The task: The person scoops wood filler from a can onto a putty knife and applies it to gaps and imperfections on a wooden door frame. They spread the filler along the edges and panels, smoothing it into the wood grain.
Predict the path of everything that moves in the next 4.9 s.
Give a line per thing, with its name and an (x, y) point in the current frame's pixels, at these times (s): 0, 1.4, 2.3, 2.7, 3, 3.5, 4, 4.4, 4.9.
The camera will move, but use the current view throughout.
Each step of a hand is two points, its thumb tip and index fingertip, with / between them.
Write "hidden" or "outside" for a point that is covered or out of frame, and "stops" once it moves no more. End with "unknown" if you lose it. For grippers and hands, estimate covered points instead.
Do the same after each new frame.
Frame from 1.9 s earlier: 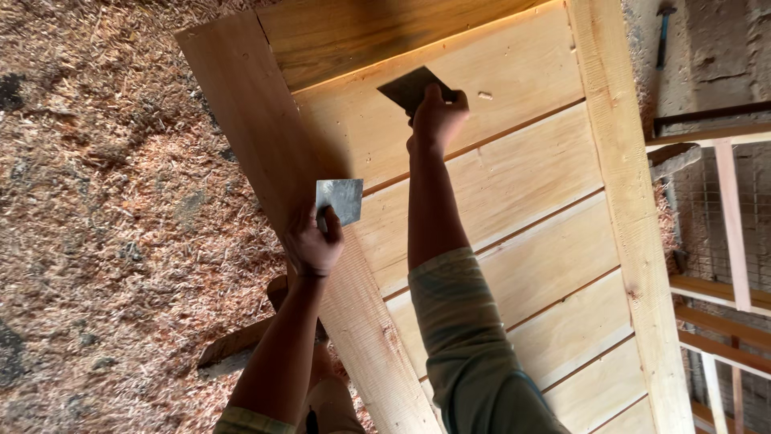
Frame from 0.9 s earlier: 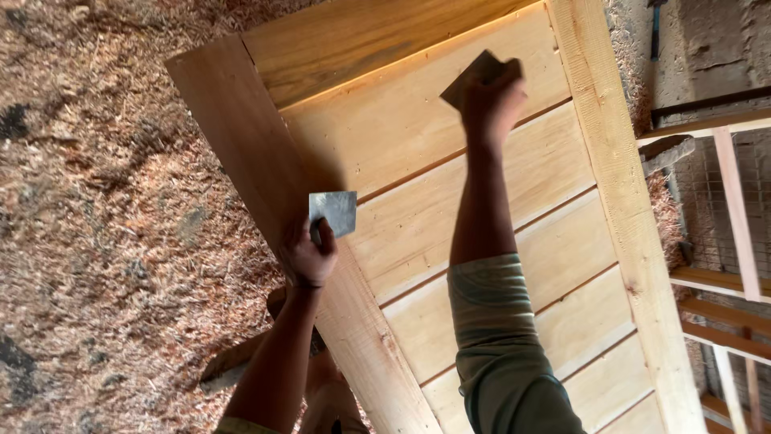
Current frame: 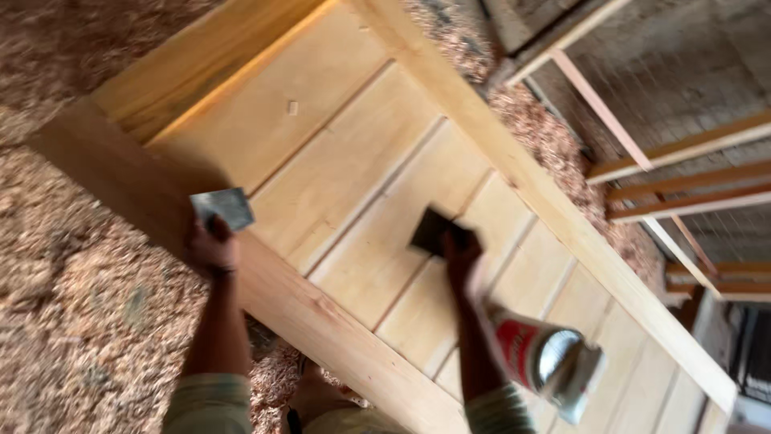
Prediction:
square metal scraper blade: (224, 210) (411, 409) (416, 387) stops
square metal scraper blade: (438, 233) (470, 429) stops
flat wooden stick: hidden (559, 355) (559, 355) (559, 355) (559, 355) (559, 355) (562, 357) (616, 384) (580, 411)
white tube with red label: (579, 383) (579, 383) (579, 383) (579, 383) (596, 376) (577, 383) (560, 389) (549, 393) (549, 393)
left hand: (210, 212)/(199, 218) (416, 401)/(406, 390) outside (500, 354)/(511, 328) (568, 366)/(579, 330) (568, 404)/(599, 345) (507, 337)/(484, 309) (558, 400)/(581, 344) (562, 403)/(588, 344)
right hand: (445, 228)/(453, 233) (522, 414)/(519, 413) (524, 420)/(486, 392) (575, 415)/(583, 411) (576, 377)/(607, 367) (562, 382)/(582, 374) (574, 347)/(569, 339) (614, 403)/(614, 406) outside

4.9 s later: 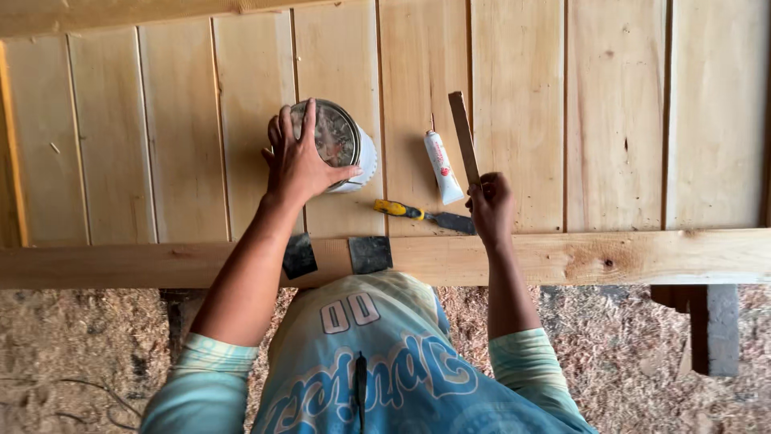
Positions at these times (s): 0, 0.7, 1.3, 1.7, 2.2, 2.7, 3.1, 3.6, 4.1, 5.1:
square metal scraper blade: (299, 256) (299, 256) (299, 256) (299, 256) (299, 254) (273, 249) (304, 272) (310, 271) (269, 212) (257, 197)
round metal can lid: (322, 141) (307, 139) (226, 155) (266, 146) (251, 136) stops
flat wooden stick: (467, 157) (436, 170) (457, 224) (432, 253) (430, 264) (442, 233) (429, 225) (444, 206) (396, 161) (387, 155)
left hand: (355, 179)/(310, 104) (369, 151)/(287, 87) (196, 164)/(214, 148) (265, 176)/(267, 178) (297, 271)/(279, 237) (251, 224)/(253, 218) (304, 256)/(296, 236) (283, 279)/(305, 266) (248, 219)/(251, 214) (236, 198)/(241, 192)
right hand: (475, 189)/(478, 188) (443, 191)/(447, 189) (448, 247)/(452, 247) (421, 279)/(425, 277) (419, 289)/(420, 287) (426, 266)/(429, 263) (419, 254)/(423, 252) (435, 233)/(439, 230) (383, 164)/(408, 164) (378, 154)/(392, 161)

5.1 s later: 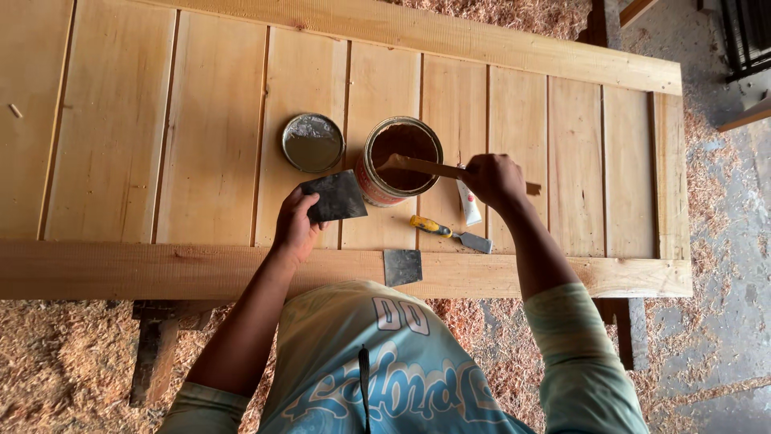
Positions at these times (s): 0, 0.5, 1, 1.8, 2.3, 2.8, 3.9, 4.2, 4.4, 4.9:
square metal scraper blade: (334, 197) (357, 159) (379, 155) (363, 154) (329, 183) (316, 185) (406, 127) (397, 129) (398, 138) (394, 133)
flat wooden stick: (458, 174) (499, 159) (480, 169) (481, 153) (440, 158) (463, 164) (521, 166) (556, 161) (558, 149) (529, 161)
left hand: (315, 194)/(319, 189) (344, 151)/(350, 151) (357, 148)/(368, 138) (344, 149)/(355, 136) (310, 180)/(319, 169) (298, 189)/(305, 180) (379, 123)/(392, 116) (374, 126)/(386, 120) (376, 132)/(390, 126) (373, 129)/(377, 136)
right hand: (460, 170)/(466, 178) (515, 165)/(519, 163) (495, 175)/(494, 172) (503, 167)/(493, 152) (431, 159)/(434, 162) (470, 162)/(466, 165) (528, 177)/(521, 163) (568, 163)/(555, 162) (578, 158)/(562, 149) (537, 177)/(525, 164)

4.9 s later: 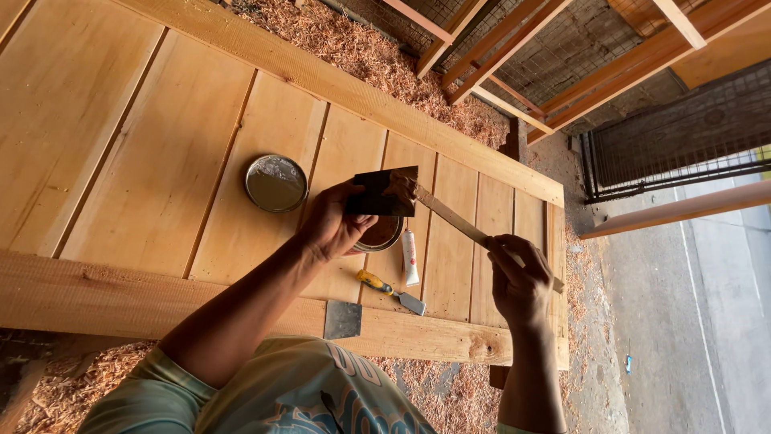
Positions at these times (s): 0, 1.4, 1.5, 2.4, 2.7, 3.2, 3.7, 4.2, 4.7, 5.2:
square metal scraper blade: (383, 193) (219, 292) (221, 283) (232, 293) stops
square metal scraper blade: (342, 319) (342, 319) (342, 319) (342, 319) (342, 319) (342, 319) (342, 319) (359, 314) (401, 403) (409, 413)
round metal can lid: (276, 183) (276, 183) (276, 183) (304, 186) (364, 206) stops
flat wooden stick: (482, 237) (395, 251) (404, 248) (427, 271) (439, 259) (404, 226) (376, 214) stops
white tube with red label: (410, 257) (410, 257) (410, 257) (410, 257) (410, 257) (410, 257) (410, 257) (410, 257) (388, 248) (419, 337)
left hand: (359, 185)/(362, 192) (202, 295)/(186, 283) (205, 283)/(178, 270) (289, 139)/(289, 138) (346, 164)/(345, 165) (351, 176)/(350, 171) (275, 196)/(275, 199) (372, 317)/(370, 310) (397, 241)/(378, 219) (405, 344)/(420, 343)
right hand: (492, 251)/(486, 239) (411, 272)/(408, 266) (418, 275)/(415, 267) (433, 297)/(431, 290) (435, 289)/(433, 281) (392, 253)/(400, 252) (388, 274)/(391, 277) (344, 318)/(362, 309) (413, 403)/(412, 397) (418, 409)/(413, 408)

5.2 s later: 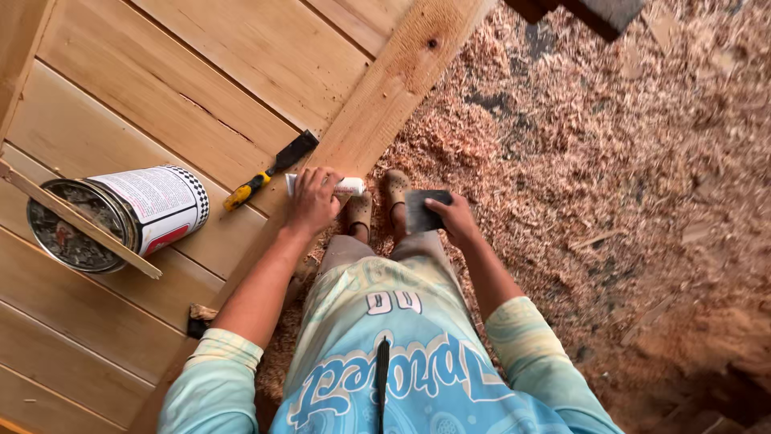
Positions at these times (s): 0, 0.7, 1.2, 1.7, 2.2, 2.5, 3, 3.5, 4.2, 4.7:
square metal scraper blade: (426, 210) (415, 221) (433, 202) (419, 210) (430, 211) (437, 137) (434, 71) (438, 102) (400, 209) (387, 216)
white tube with red label: (325, 184) (337, 186) (402, 144) (345, 174) (347, 162) (347, 162) (321, 174) (326, 174) (320, 185) (311, 187)
left hand: (332, 198)/(342, 178) (349, 201)/(352, 177) (403, 165)/(399, 134) (357, 193)/(364, 165) (396, 94)/(401, 74) (396, 112)/(396, 89) (303, 184)/(295, 165) (316, 178)/(308, 157) (335, 200)/(342, 186) (332, 208)/(336, 189)
right hand: (428, 202)/(427, 201) (422, 212)/(422, 211) (433, 198)/(431, 195) (425, 205)/(424, 204) (438, 206)/(437, 204) (448, 127)/(446, 133) (457, 61)/(452, 65) (455, 103)/(455, 101) (407, 200)/(408, 196) (390, 208)/(393, 203)

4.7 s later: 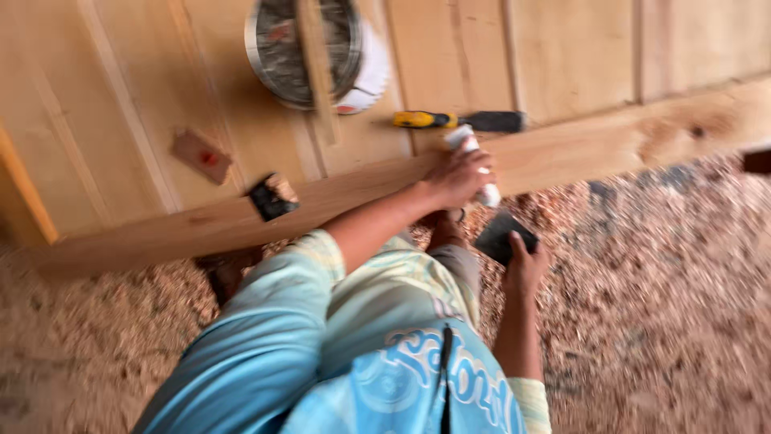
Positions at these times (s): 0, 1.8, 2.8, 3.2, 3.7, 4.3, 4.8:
square metal scraper blade: (505, 239) (501, 155) (363, 192) (331, 198) (320, 195) (296, 212) (242, 197)
white tube with red label: (475, 165) (296, 48) stops
small wood scrap with red paste spot: (201, 156) hidden (209, 152) (211, 157) (211, 149) (173, 179) (122, 212)
right hand: (514, 234)/(518, 232) (514, 151)/(515, 142) (372, 194)/(379, 188) (338, 200)/(340, 196) (325, 204)/(327, 202) (301, 217)/(299, 207) (245, 194)/(236, 183)

